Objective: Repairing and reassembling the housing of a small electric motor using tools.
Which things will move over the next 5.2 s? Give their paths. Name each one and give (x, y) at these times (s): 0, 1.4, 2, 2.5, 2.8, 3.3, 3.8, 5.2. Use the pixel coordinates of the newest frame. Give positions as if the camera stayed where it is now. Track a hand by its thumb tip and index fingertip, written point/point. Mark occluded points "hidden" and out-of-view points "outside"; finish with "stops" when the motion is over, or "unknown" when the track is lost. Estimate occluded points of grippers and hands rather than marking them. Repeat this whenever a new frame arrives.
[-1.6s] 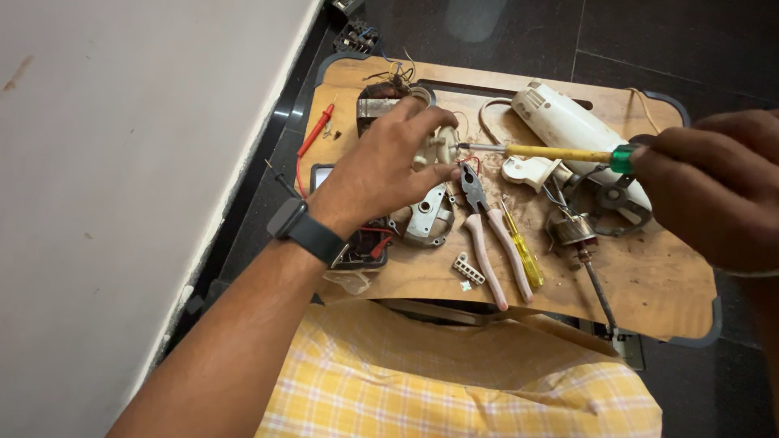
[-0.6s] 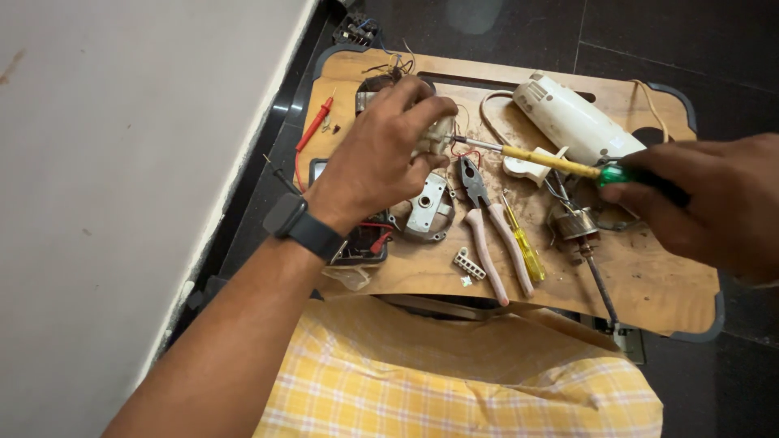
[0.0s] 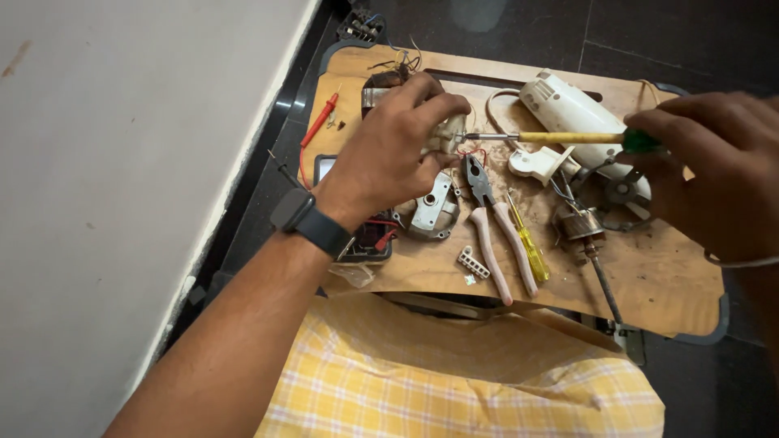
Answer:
green-handled screwdriver with yellow shaft: (587, 137) (550, 186) (555, 151) (541, 174) (560, 147) (541, 180) (542, 165) (548, 166)
off-white plastic gearbox: (443, 136) (435, 130) (426, 135) (431, 143) (430, 142) (429, 132) (427, 134) (434, 134)
left hand: (447, 156)/(462, 107) (434, 156)/(460, 112) (426, 154)/(440, 111) (433, 161)/(451, 120) (432, 159)/(448, 119) (434, 156)/(453, 108) (428, 154)/(446, 113) (436, 153)/(451, 113)
right hand: (624, 157)/(637, 130) (578, 195)/(578, 209) (576, 161)/(590, 144) (577, 209)/(579, 178) (592, 168)/(604, 138) (579, 187)/(573, 196) (574, 196)/(580, 172) (564, 180)/(581, 177)

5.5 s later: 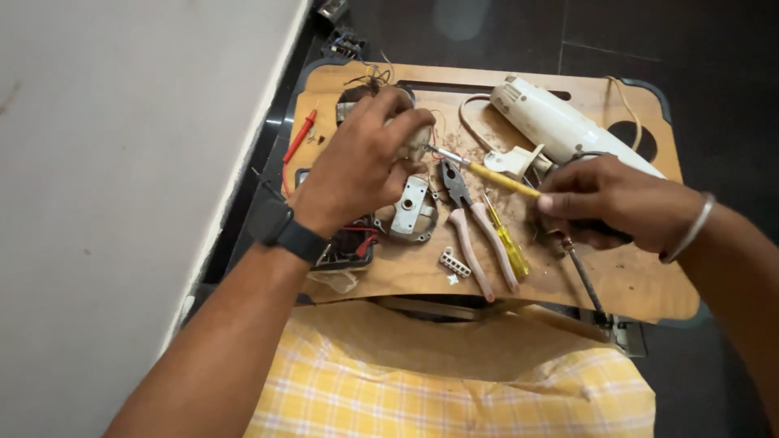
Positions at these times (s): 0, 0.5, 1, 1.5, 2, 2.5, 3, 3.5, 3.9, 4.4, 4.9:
green-handled screwdriver with yellow shaft: (520, 187) (530, 142) (541, 126) (550, 127) (549, 133) (541, 152) (534, 190) (544, 150) (544, 145) (556, 138) (561, 135)
off-white plastic gearbox: (411, 144) (404, 139) (406, 134) (406, 135) (409, 142) (411, 148) (415, 153) (411, 151) (409, 149) (414, 161) (417, 161)
left hand: (416, 166)/(428, 120) (407, 159)/(413, 115) (433, 164)/(424, 113) (434, 164)/(424, 114) (434, 169)/(425, 123) (421, 170)/(428, 129) (415, 172)/(431, 133) (412, 172)/(411, 124) (428, 178)/(403, 138) (420, 182)/(409, 146) (419, 186)/(412, 145)
right hand: (537, 207)/(537, 222) (553, 146)/(569, 133) (572, 118)/(582, 109) (592, 116)/(597, 107) (599, 117)/(594, 108) (555, 179)/(582, 141) (552, 211)/(551, 209) (585, 165)/(603, 135) (582, 160)/(606, 131) (606, 136)/(616, 125) (619, 118)/(623, 121)

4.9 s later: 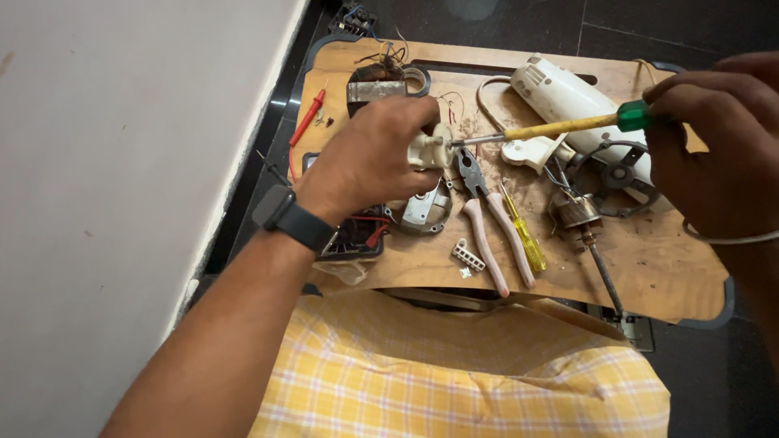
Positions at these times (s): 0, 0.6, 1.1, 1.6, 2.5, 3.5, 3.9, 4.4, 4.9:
green-handled screwdriver with yellow shaft: (584, 123) (579, 135) (567, 154) (551, 185) (568, 150) (567, 157) (564, 181) (562, 164) (566, 158)
right hand: (649, 106)/(655, 109) (623, 136)/(645, 118) (594, 163)/(624, 154) (584, 184)/(601, 220) (596, 159)/(613, 141) (589, 168)/(611, 146) (588, 180)/(601, 194) (584, 200)/(608, 160) (579, 169)/(598, 147)

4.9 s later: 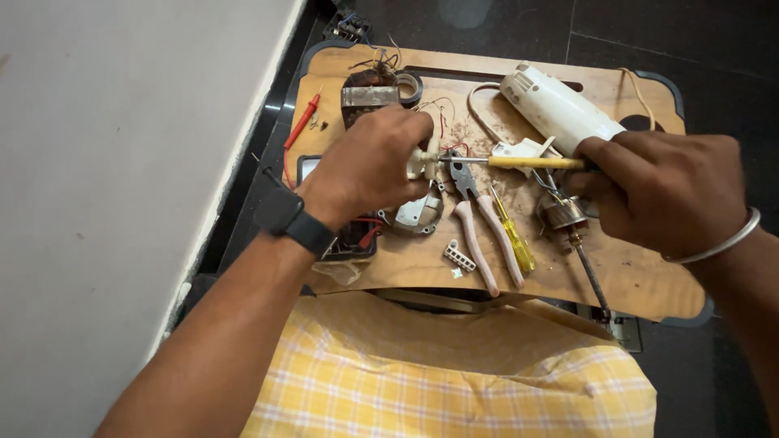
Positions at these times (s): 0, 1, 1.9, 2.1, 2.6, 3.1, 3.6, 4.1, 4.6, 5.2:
green-handled screwdriver with yellow shaft: (556, 163) (552, 166) (542, 194) (539, 203) (499, 167) (507, 210) stops
off-white plastic gearbox: (422, 159) (429, 160) (426, 166) (426, 165) (444, 140) (474, 170) (478, 182) (484, 167) (488, 182) (490, 177)
left hand: (424, 186)/(416, 145) (432, 184)/(429, 141) (421, 189)/(423, 149) (419, 186)/(422, 149) (474, 181)/(447, 122) (491, 203)/(489, 107) (489, 216)/(500, 117) (506, 199)/(498, 111) (499, 221)/(508, 110) (512, 215)/(503, 106)
right hand: (569, 174)/(587, 152) (574, 205)/(594, 167) (560, 196)/(565, 208) (563, 200)/(567, 231) (514, 195)/(524, 177) (486, 202)/(493, 135) (483, 218)/(498, 156) (486, 185)/(515, 153) (506, 223)/(494, 147) (491, 205)/(511, 142)

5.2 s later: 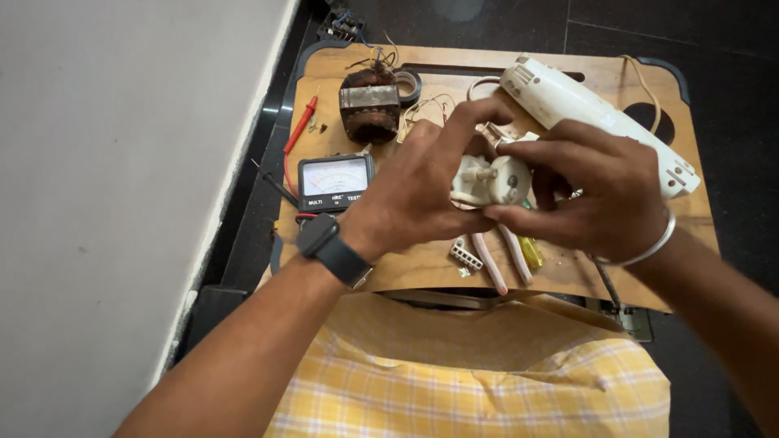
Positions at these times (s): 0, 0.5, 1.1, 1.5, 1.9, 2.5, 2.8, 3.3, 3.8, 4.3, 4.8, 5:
off-white plastic gearbox: (489, 183) (496, 170) (492, 170) (491, 185) (486, 175) (490, 182) (485, 191) (491, 184) (492, 191) (495, 138) (513, 145) (504, 142)
left hand: (512, 219)/(502, 111) (522, 193)/(490, 113) (521, 207)/(501, 98) (513, 216)/(507, 98) (511, 199)/(492, 99) (514, 202)/(498, 102) (498, 219)/(499, 109) (520, 213)/(497, 106) (501, 220)/(502, 105) (501, 179)/(476, 91) (522, 175)/(504, 132) (517, 167)/(502, 127)
right hand: (491, 210)/(510, 146) (497, 187)/(522, 151) (491, 186)/(525, 160) (505, 219)/(503, 152) (491, 196)/(521, 169) (497, 205)/(515, 164) (499, 212)/(501, 165) (508, 195)/(536, 178) (501, 182)/(544, 193) (520, 167)/(514, 118) (567, 141)/(521, 180) (553, 120)/(499, 177)

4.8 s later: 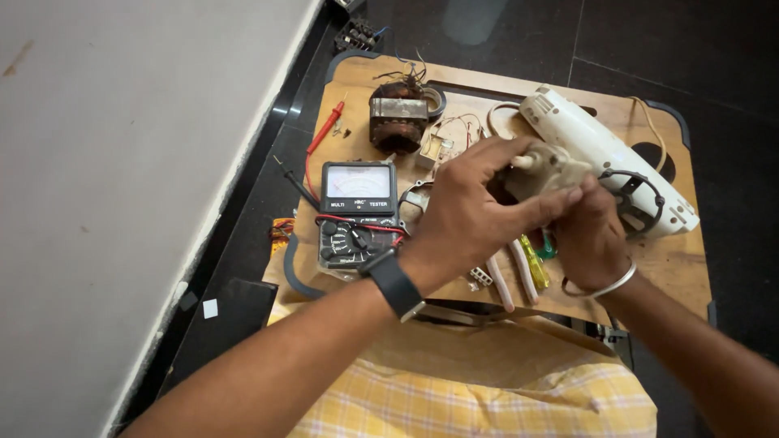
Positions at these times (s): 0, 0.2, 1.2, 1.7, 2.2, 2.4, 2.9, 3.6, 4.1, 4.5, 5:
off-white plastic gearbox: (548, 174) (538, 170) (540, 170) (548, 171) (538, 163) (531, 163) (523, 159) (540, 170) (528, 159) stops
left hand: (564, 206)/(542, 161) (561, 198)/(540, 156) (553, 181)/(549, 151) (550, 185)/(556, 172) (542, 168)/(544, 158) (537, 169)/(540, 157) (529, 160)/(531, 148) (566, 183)/(556, 152) (530, 159)/(535, 150) (530, 149)/(531, 147) (529, 145)/(536, 146)
right hand: (600, 176)/(546, 207) (585, 153)/(523, 201) (583, 149)/(546, 208) (549, 198)/(554, 186) (558, 193)/(544, 185) (586, 154)/(565, 221) (579, 141)/(537, 213) (603, 172)/(537, 202) (552, 191)/(537, 169) (560, 180)/(550, 159) (527, 205)/(547, 168)

